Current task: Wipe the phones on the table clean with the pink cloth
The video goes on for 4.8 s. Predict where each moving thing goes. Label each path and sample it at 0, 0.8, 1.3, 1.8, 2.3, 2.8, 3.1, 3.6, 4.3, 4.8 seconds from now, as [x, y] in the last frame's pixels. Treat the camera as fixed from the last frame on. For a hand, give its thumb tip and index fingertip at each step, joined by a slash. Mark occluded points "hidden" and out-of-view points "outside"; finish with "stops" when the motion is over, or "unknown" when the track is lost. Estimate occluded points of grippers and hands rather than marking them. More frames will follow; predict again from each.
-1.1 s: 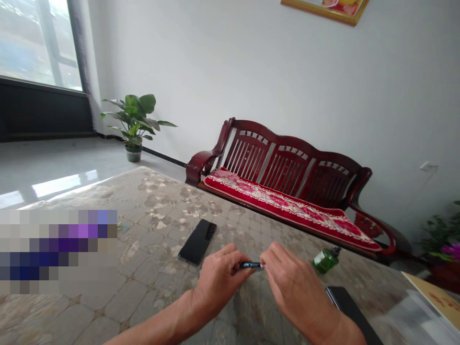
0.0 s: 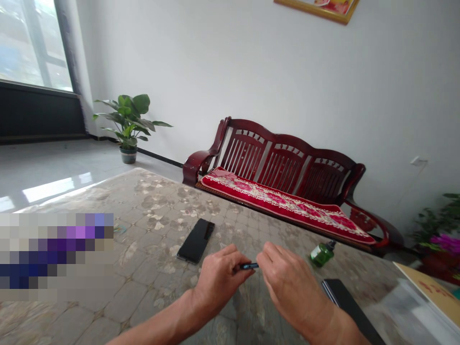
teal-backed smartphone: [247, 268] [247, 255] [239, 249] [239, 263] [249, 280] stops
pink cloth: hidden [271, 262] [268, 263] [264, 260] [258, 258] [253, 262] [250, 269] [249, 261] [251, 269] [250, 272]
left hand: [248, 271]/[249, 269] [242, 248]/[242, 250] [231, 230]/[224, 234] [224, 276]/[220, 273] [245, 304]/[249, 306] [245, 323]/[255, 319] [234, 321]/[242, 301] [235, 320]/[245, 301] stops
right hand: [272, 268]/[262, 275] [277, 249]/[274, 250] [274, 261]/[271, 260] [271, 261]/[265, 254] [267, 268]/[255, 257] [255, 271]/[246, 256] [252, 292]/[242, 267] [243, 293]/[247, 261] [244, 308]/[250, 270] [249, 304]/[249, 271]

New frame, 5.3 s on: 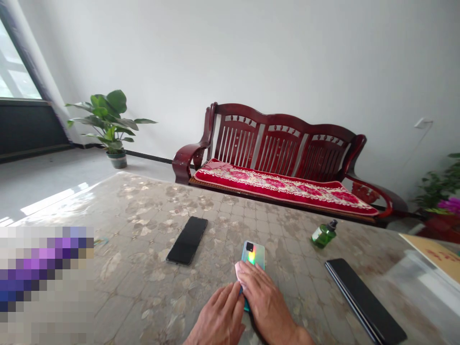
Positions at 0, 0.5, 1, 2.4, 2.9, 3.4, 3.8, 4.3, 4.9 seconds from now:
teal-backed smartphone: [252, 272] [250, 277] [251, 270] [233, 269] [236, 266] [240, 268] stops
pink cloth: [239, 272] [258, 274] [266, 265] [249, 262] [241, 267] [247, 260] [243, 257] [243, 263] [241, 262]
left hand: [240, 320]/[244, 298] [248, 318]/[246, 284] [260, 310]/[249, 277] [219, 307]/[229, 263] [219, 301]/[236, 280] [233, 258]/[235, 245] [240, 252]/[237, 261] [242, 256]/[241, 257] [226, 274]/[238, 247]
right hand: [247, 286]/[235, 269] [262, 284]/[257, 261] [267, 266]/[263, 257] [253, 265]/[250, 251] [246, 280]/[234, 261] [258, 251]/[250, 251] [261, 249]/[249, 249] [261, 247]/[250, 246] [252, 269]/[245, 274]

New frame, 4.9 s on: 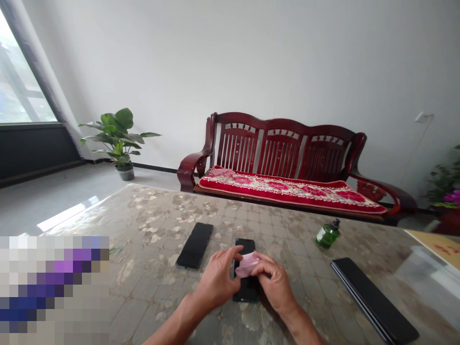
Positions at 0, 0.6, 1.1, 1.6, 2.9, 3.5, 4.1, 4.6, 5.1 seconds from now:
pink cloth: [247, 265] [253, 283] [250, 280] [254, 280] [249, 261] [247, 259] [247, 259] [239, 260] [241, 262]
left hand: [233, 276]/[243, 249] [240, 296]/[246, 298] [241, 279]/[247, 268] [244, 278]/[252, 274] [231, 256]/[236, 259] [234, 326]/[246, 292] [239, 305]/[246, 293] [242, 303]/[245, 295] [242, 303]/[245, 294]
right hand: [258, 271]/[252, 276] [260, 293]/[257, 280] [259, 276]/[254, 271] [265, 275]/[256, 268] [256, 267]/[246, 257] [259, 272]/[241, 255] [258, 271]/[241, 255] [251, 271]/[232, 256] [253, 275]/[234, 258]

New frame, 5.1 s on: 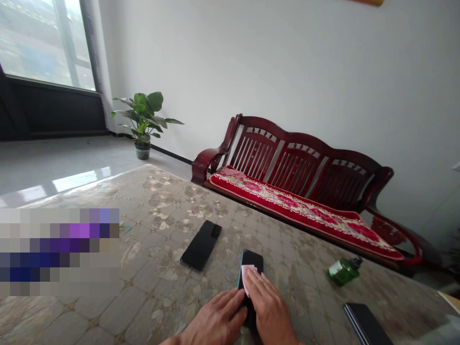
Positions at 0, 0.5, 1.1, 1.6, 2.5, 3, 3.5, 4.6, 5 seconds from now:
teal-backed smartphone: [249, 285] [250, 286] [250, 286] [250, 285] [249, 283] [251, 291] [249, 289] [247, 260] [248, 260]
pink cloth: [247, 276] [255, 276] [250, 282] [246, 279] [252, 267] [249, 310] [253, 313] [258, 268] [261, 255]
left hand: [243, 324]/[247, 314] [237, 324]/[247, 312] [232, 331]/[249, 315] [242, 329]/[249, 319] [242, 317]/[240, 328] [232, 299]/[243, 300] [238, 281]/[267, 279] [238, 270]/[243, 249] [239, 270]/[246, 248]
right hand: [258, 295]/[241, 270] [264, 293]/[250, 270] [260, 298]/[244, 274] [257, 295]/[239, 272] [256, 278]/[240, 260] [253, 327]/[238, 305] [255, 332]/[242, 309] [264, 284]/[250, 265] [265, 267]/[253, 250]

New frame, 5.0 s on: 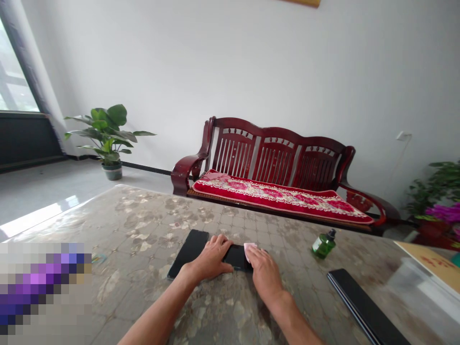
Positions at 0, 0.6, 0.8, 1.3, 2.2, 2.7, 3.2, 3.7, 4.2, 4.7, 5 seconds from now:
teal-backed smartphone: [239, 258] [240, 257] [240, 257] [241, 257] [241, 258] [242, 258] [243, 256] [245, 255] [246, 254] [246, 260] [247, 265]
pink cloth: [249, 250] [249, 251] [259, 252] [263, 258] [259, 262] [259, 261] [260, 257] [258, 255] [260, 254] [257, 254] [251, 250]
left hand: [231, 270]/[235, 247] [230, 269]/[234, 248] [230, 269]/[234, 247] [230, 269]/[233, 246] [229, 268]/[233, 245] [228, 267]/[233, 244] [229, 270]/[232, 246] [232, 271]/[234, 247] [233, 272]/[235, 247] [240, 278]/[234, 263] [239, 297]/[237, 273]
right hand: [255, 260]/[242, 248] [255, 264]/[242, 246] [263, 262]/[251, 245] [271, 273]/[255, 255] [266, 276]/[251, 257] [266, 276]/[252, 257] [267, 271]/[253, 253] [266, 270]/[252, 252] [266, 267]/[254, 251] [264, 266]/[252, 250] [259, 258]/[245, 247]

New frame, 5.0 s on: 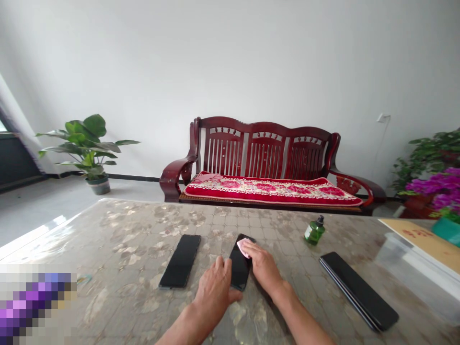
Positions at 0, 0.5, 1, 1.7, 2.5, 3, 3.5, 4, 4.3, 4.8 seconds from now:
pink cloth: [244, 246] [249, 247] [245, 250] [236, 237] [246, 254] [245, 254] [238, 241] [244, 247] [247, 267] [248, 271]
left hand: [234, 295]/[231, 271] [232, 292]/[241, 288] [228, 288]/[242, 280] [233, 289]/[242, 282] [236, 290]/[242, 284] [234, 288]/[240, 283] [234, 289]/[240, 281] [238, 295]/[240, 297] stops
right hand: [252, 253]/[238, 245] [255, 257]/[241, 242] [253, 260]/[239, 247] [241, 241]/[228, 232] [256, 264]/[241, 250] [254, 265]/[239, 251] [243, 248]/[230, 238] [252, 259]/[238, 248] [258, 278]/[240, 264] [261, 287]/[241, 267]

